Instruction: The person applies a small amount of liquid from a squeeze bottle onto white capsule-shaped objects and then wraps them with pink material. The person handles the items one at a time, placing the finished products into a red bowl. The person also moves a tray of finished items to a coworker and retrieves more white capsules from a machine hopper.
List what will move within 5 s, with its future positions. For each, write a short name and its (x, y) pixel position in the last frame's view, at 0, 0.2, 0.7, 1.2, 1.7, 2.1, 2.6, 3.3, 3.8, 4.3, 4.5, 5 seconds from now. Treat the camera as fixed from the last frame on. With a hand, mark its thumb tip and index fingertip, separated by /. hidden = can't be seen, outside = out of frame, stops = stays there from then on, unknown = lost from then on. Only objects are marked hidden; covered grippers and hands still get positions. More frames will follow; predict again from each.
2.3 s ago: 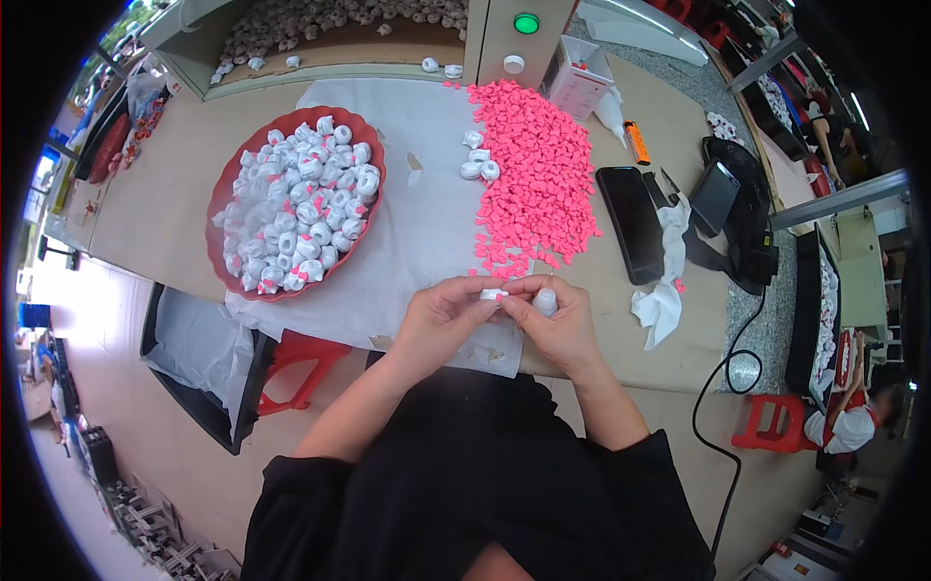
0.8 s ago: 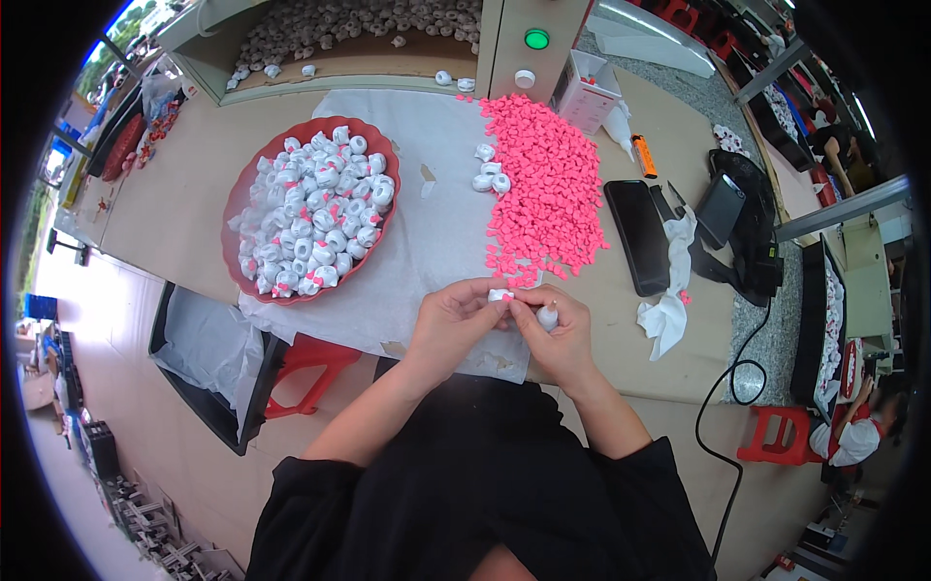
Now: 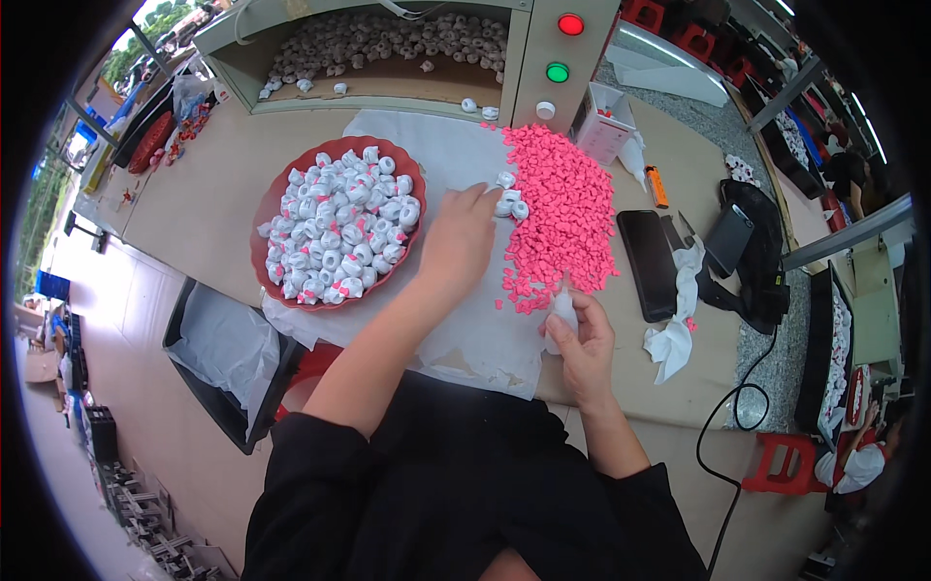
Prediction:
translucent squeeze bottle: (561, 317) (577, 318) (604, 314) (587, 328) (577, 335) (575, 336) (571, 338) (571, 340) (572, 340) (579, 340) (628, 311) (631, 308)
white capsule: (502, 208) (502, 236) (500, 303) (506, 307) (506, 308) (506, 308) (506, 308) (505, 307) (504, 308) (505, 309) (505, 309) (521, 317)
left hand: (490, 224)/(495, 195) (506, 222)/(508, 197) (505, 307)/(513, 292) (507, 319)/(514, 295) (508, 322)/(511, 297) (507, 321)/(512, 297) (509, 322)/(512, 298) (507, 320)/(509, 298) (506, 320)/(510, 297) (507, 321)/(511, 298) (509, 323)/(510, 300) (525, 333)/(526, 312)
right hand: (555, 317)/(556, 295) (574, 318)/(576, 295) (594, 320)/(606, 300) (574, 331)/(591, 315) (562, 339)/(583, 321) (557, 340)/(580, 322) (549, 344)/(578, 324) (548, 343)/(576, 328) (550, 343)/(577, 327) (563, 339)/(587, 324) (614, 317)/(630, 302) (620, 307)/(626, 293)

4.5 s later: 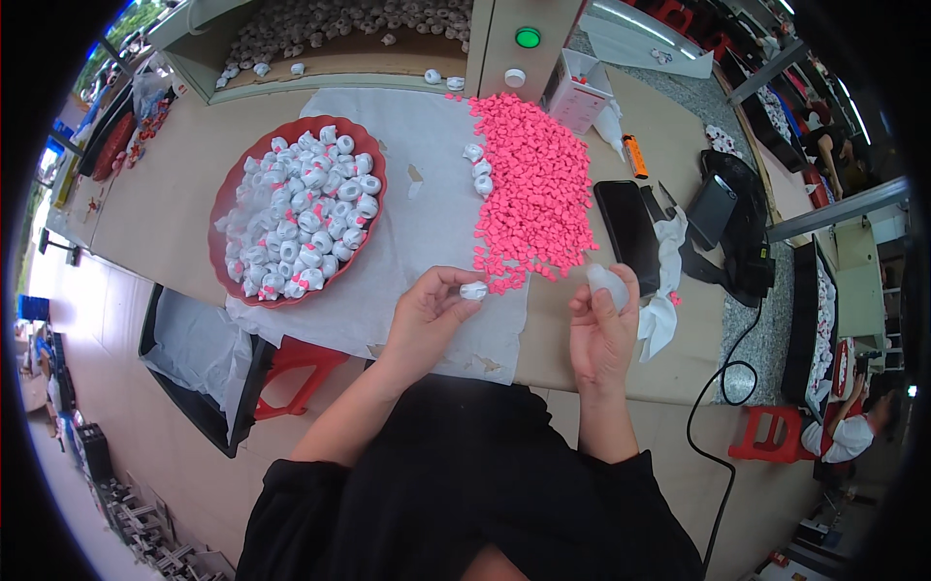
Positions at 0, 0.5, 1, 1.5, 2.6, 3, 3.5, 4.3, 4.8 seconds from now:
translucent squeeze bottle: (607, 286) (609, 282) (583, 282) (564, 318) (547, 325) (536, 338) (550, 307) (537, 326) (530, 334)
white capsule: (473, 290) (491, 298) (493, 302) (500, 309) (493, 308) (491, 311) (498, 302) (489, 300) (487, 303)
small pink piece: hidden hidden hidden (516, 313) (502, 311) (498, 315) (508, 298) (497, 302) (495, 307)
left hand: (479, 305)/(478, 280) (497, 315)/(496, 292) (498, 315)/(497, 289) (498, 321)/(507, 298) (495, 316)/(500, 299) (492, 319)/(501, 301) (490, 300)/(500, 290) (492, 312)/(503, 285) (489, 315)/(500, 289)
right hand: (592, 293)/(608, 276) (597, 282)/(604, 266) (567, 276)/(572, 267) (523, 319)/(531, 307) (510, 317)/(510, 306) (509, 324)/(512, 317) (516, 303)/(510, 297) (506, 315)/(507, 302) (505, 321)/(507, 307)

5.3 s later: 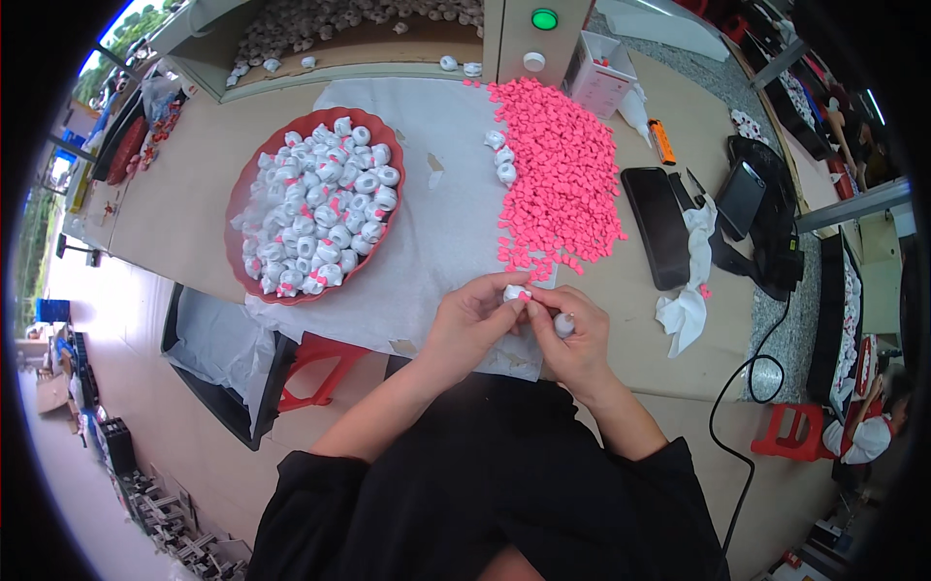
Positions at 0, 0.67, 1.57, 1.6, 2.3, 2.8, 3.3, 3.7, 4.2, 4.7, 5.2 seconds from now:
translucent squeeze bottle: (564, 322) (587, 294) (587, 302) (578, 305) (577, 304) (573, 309) (573, 311) (576, 310) (577, 312) (637, 276) (612, 285)
white capsule: (506, 173) hidden (495, 282) (495, 282) (498, 283) (497, 283) (496, 282) (497, 281) (497, 280) (500, 285) (517, 298)
left hand: (511, 300)/(520, 273) (497, 187)/(520, 162) (502, 297)/(499, 269) (503, 297)/(500, 269) (505, 298)/(502, 269) (504, 298)/(500, 271) (505, 298)/(501, 270) (501, 296)/(500, 268) (501, 297)/(502, 268) (507, 303)/(506, 275) (521, 312)/(521, 282)
right hand: (534, 309)/(537, 295) (588, 285)/(587, 258) (571, 305)/(587, 288) (570, 305)/(587, 288) (558, 309)/(577, 289) (546, 313)/(572, 294) (546, 313)/(575, 295) (550, 311)/(576, 295) (549, 315)/(575, 296) (625, 283)/(638, 257) (589, 276)/(597, 268)

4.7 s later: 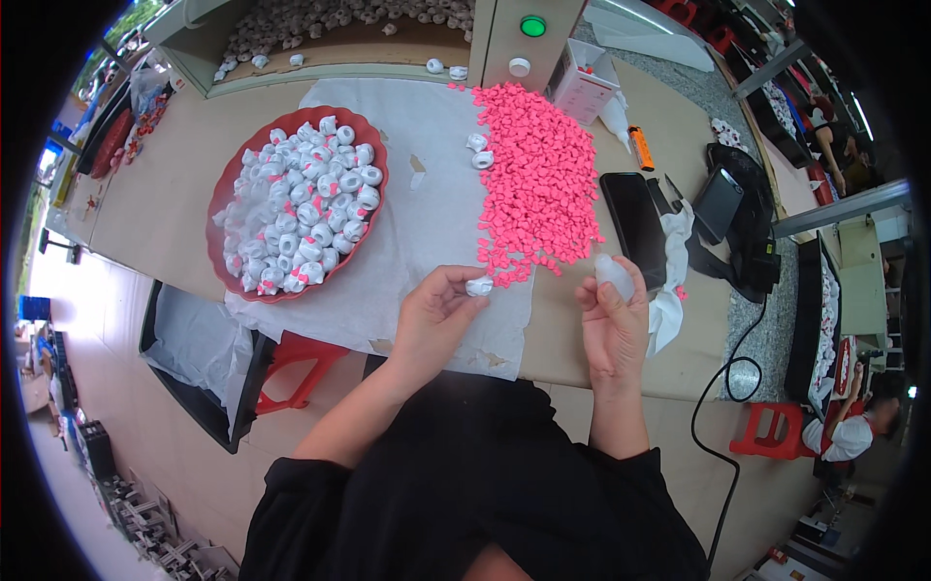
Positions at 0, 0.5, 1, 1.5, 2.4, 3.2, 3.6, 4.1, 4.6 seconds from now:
translucent squeeze bottle: (614, 277) (589, 287) (593, 293) (556, 305) (546, 317) (545, 318) (550, 295) (576, 286) (575, 295)
white capsule: (479, 286) (494, 299) (498, 299) (501, 305) (494, 299) (490, 298) hidden hidden hidden
white capsule: (483, 160) (483, 160) (483, 160) (483, 160) (483, 160) (483, 160) (483, 160) (477, 168) (474, 291)
left hand: (485, 305)/(484, 277) (499, 313)/(499, 284) (498, 312)/(503, 286) (496, 315)/(506, 292) (492, 310)/(502, 289) (486, 305)/(491, 283) (410, 184)/(407, 157) (488, 186)/(474, 173) (477, 304)/(476, 273)
right hand: (602, 284)/(615, 260) (566, 278)/(574, 271) (557, 288)/(558, 280) (516, 312)/(523, 300) (510, 312)/(508, 300) (509, 313)/(510, 295) (546, 292)/(550, 268) (575, 288)/(579, 265) (567, 296)/(576, 276)

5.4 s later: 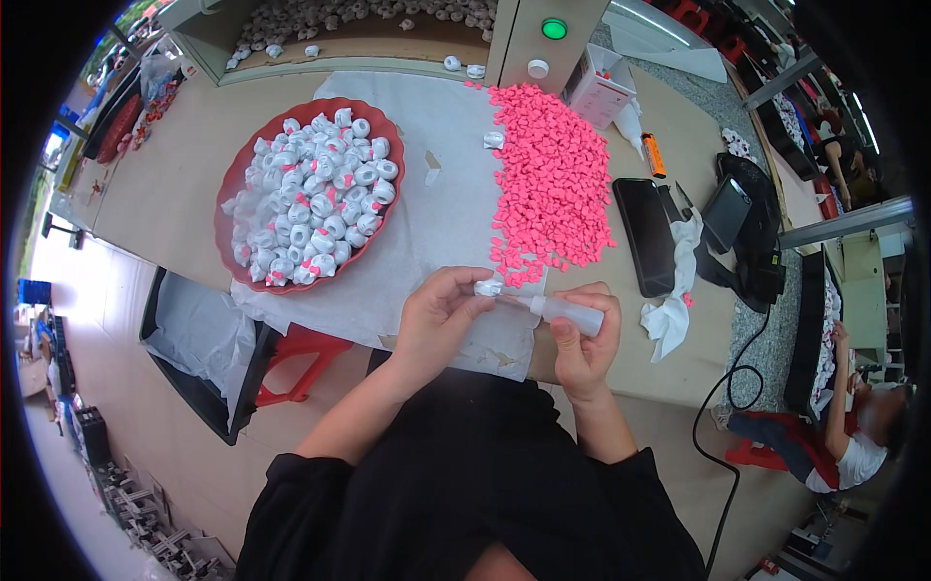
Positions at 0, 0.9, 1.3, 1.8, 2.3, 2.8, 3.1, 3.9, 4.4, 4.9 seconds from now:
translucent squeeze bottle: (570, 314) (563, 319) (565, 318) (567, 318) (570, 320) (614, 286) (602, 272) (578, 268) (584, 292) (551, 314)
white capsule: (487, 288) (488, 290) (486, 288) (485, 288) (485, 289) (521, 350) (494, 294) (494, 299) (494, 297) (501, 302)
left hand: (486, 303)/(490, 276) (488, 305)/(490, 279) (484, 301)/(486, 277) (482, 300)/(484, 275) (482, 300)/(485, 275) (508, 355)/(518, 335) (494, 307)/(497, 280) (494, 314)/(498, 286) (493, 308)/(498, 283) (491, 314)/(501, 290)
right hand: (554, 317)/(571, 299) (540, 322)/(568, 303) (541, 323)/(570, 303) (543, 321)/(568, 302) (554, 318)/(579, 301) (599, 296)/(614, 266) (585, 279)/(595, 256) (564, 268)/(569, 260) (547, 292)/(549, 285) (510, 317)/(517, 309)

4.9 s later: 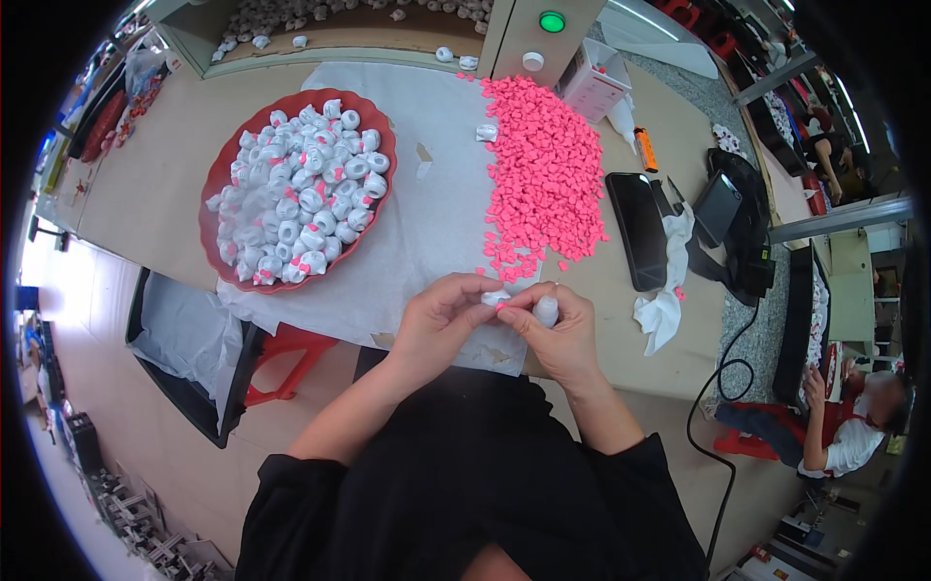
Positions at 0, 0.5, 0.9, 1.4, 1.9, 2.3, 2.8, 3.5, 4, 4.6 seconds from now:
translucent squeeze bottle: (545, 309) (543, 303) (543, 306) (535, 319) (540, 316) (541, 321) (539, 316) (536, 315) (544, 292) (590, 281)
white capsule: (486, 132) (486, 132) (486, 132) (486, 132) (486, 132) (486, 132) (486, 132) (486, 132) (486, 132) (482, 213)
left hand: (485, 309)/(495, 286) (483, 314)/(497, 294) (489, 307)/(498, 283) (485, 308)/(496, 286) (491, 307)/(499, 282) (491, 309)/(499, 284) (486, 304)/(496, 283) (488, 298)/(501, 280) (396, 177)/(403, 145) (492, 226)/(488, 205)
right hand: (505, 313)/(511, 304) (501, 312)/(508, 299) (507, 304)/(506, 293) (504, 309)/(503, 294) (507, 309)/(505, 291) (508, 311)/(505, 292) (506, 308)/(504, 290) (507, 305)/(506, 294) (540, 288)/(540, 265) (588, 282)/(590, 263)

